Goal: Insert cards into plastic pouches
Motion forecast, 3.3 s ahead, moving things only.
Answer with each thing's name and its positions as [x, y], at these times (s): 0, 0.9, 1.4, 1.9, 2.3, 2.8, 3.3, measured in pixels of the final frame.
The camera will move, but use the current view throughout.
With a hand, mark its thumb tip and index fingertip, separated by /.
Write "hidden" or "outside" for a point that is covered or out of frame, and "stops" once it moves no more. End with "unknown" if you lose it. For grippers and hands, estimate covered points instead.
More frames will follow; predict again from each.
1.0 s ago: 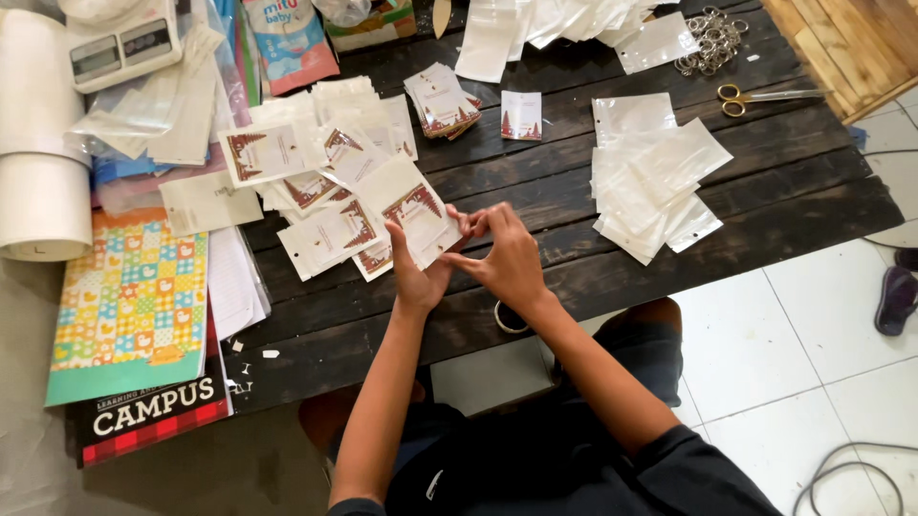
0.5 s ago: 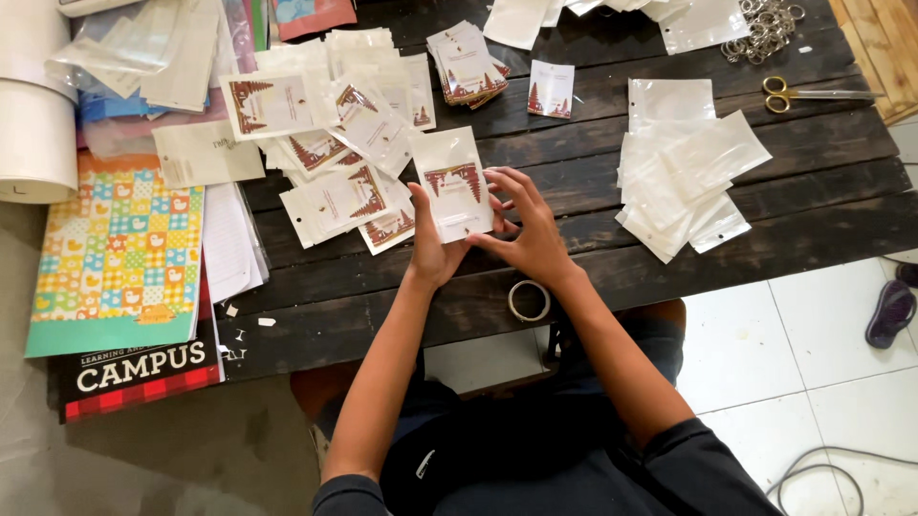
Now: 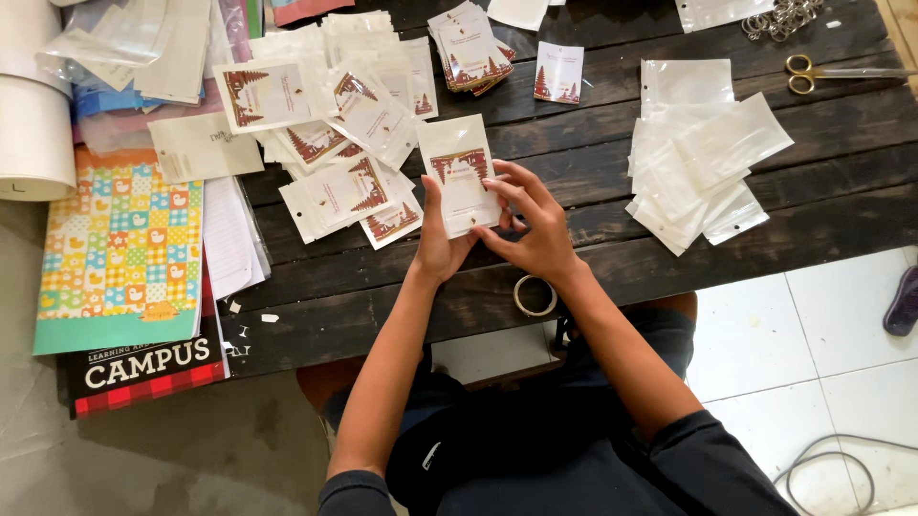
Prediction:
clear plastic pouch with printed card: [460, 175] [460, 176] [455, 178] [455, 183] [454, 191] [454, 182] [437, 143]
left hand: [424, 178]/[495, 168] [428, 178]/[491, 165] [425, 176]/[500, 169] [450, 181]/[501, 190] [466, 178]/[490, 175] [471, 196]/[457, 168] [455, 184]/[439, 167]
right hand: [478, 222]/[486, 183] [471, 217]/[479, 192] [478, 210]/[484, 195] [489, 196]/[498, 207] [477, 219]/[489, 183] [496, 195]/[497, 202] [521, 171]/[508, 197]

